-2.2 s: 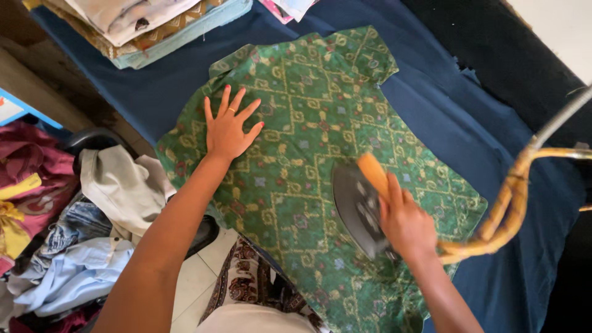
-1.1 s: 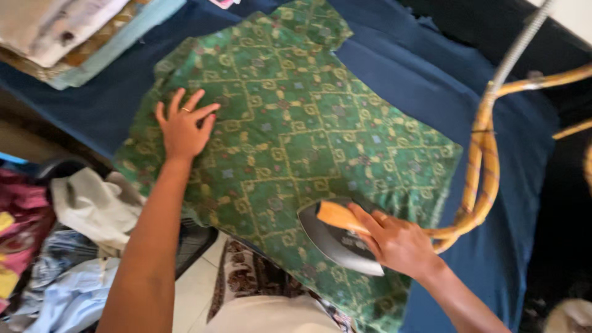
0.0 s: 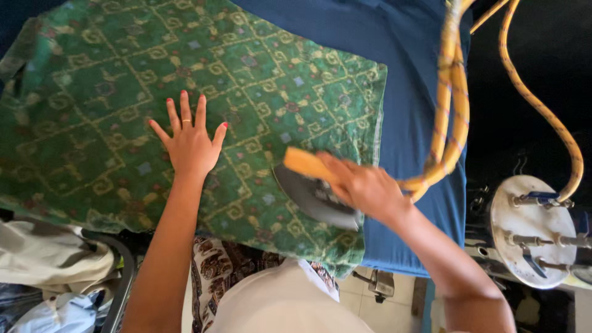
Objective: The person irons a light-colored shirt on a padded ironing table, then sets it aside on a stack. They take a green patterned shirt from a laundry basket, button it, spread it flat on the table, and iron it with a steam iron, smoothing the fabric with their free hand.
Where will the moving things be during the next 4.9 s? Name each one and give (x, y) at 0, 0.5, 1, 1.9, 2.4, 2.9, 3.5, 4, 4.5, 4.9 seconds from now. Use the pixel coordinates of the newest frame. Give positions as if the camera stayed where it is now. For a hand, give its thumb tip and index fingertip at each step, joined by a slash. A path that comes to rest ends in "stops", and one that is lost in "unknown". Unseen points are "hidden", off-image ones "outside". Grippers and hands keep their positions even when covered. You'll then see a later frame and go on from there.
steam iron with orange handle: (317, 186) (359, 72) (344, 140) (201, 109) (160, 114) (295, 187) (83, 129) (293, 211) (341, 125) (354, 62)
left hand: (225, 126)/(202, 96) (226, 121)/(202, 93) (228, 118)/(205, 91) (85, 125)/(43, 102) (55, 118)/outside (51, 128)/(25, 104) unknown
right hand: (332, 177)/(324, 145) (371, 54)/(385, 30) (361, 133)/(358, 108) (197, 97)/(203, 72) (155, 97)/(139, 67) (310, 182)/(309, 161) (53, 110)/(36, 72) (318, 211)/(310, 188) (358, 111)/(370, 99) (360, 43)/(371, 28)

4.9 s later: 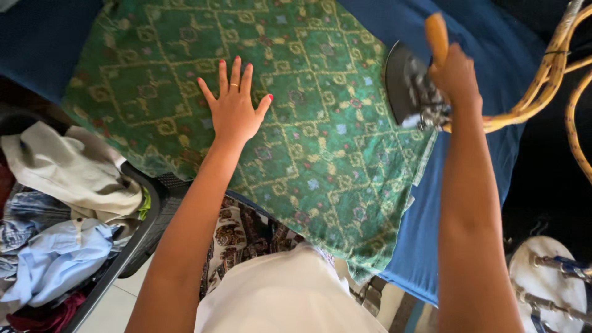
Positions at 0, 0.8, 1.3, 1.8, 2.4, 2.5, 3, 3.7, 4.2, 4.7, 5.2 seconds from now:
steam iron with orange handle: (416, 81) (360, 52) (336, 125) (316, 131) (315, 59) (309, 98) (280, 43) (257, 5) (285, 128) (182, 14) (259, 131)
left hand: (270, 96)/(248, 65) (270, 95)/(249, 65) (263, 90)/(249, 64) (202, 73)/(175, 42) (189, 64)/(159, 36) (190, 65)/(160, 38) (192, 69)/(162, 41) (189, 60)/(160, 34) (194, 60)/(167, 36) (136, 52)/(109, 19) (123, 48)/(105, 20)
right hand: (429, 64)/(444, 53) (376, 34)/(395, 26) (356, 115)/(359, 94) (338, 118)/(344, 98) (330, 49)/(328, 25) (324, 94)/(325, 71) (282, 19)/(297, 1) outside (292, 109)/(308, 96) outside (275, 117)/(265, 89)

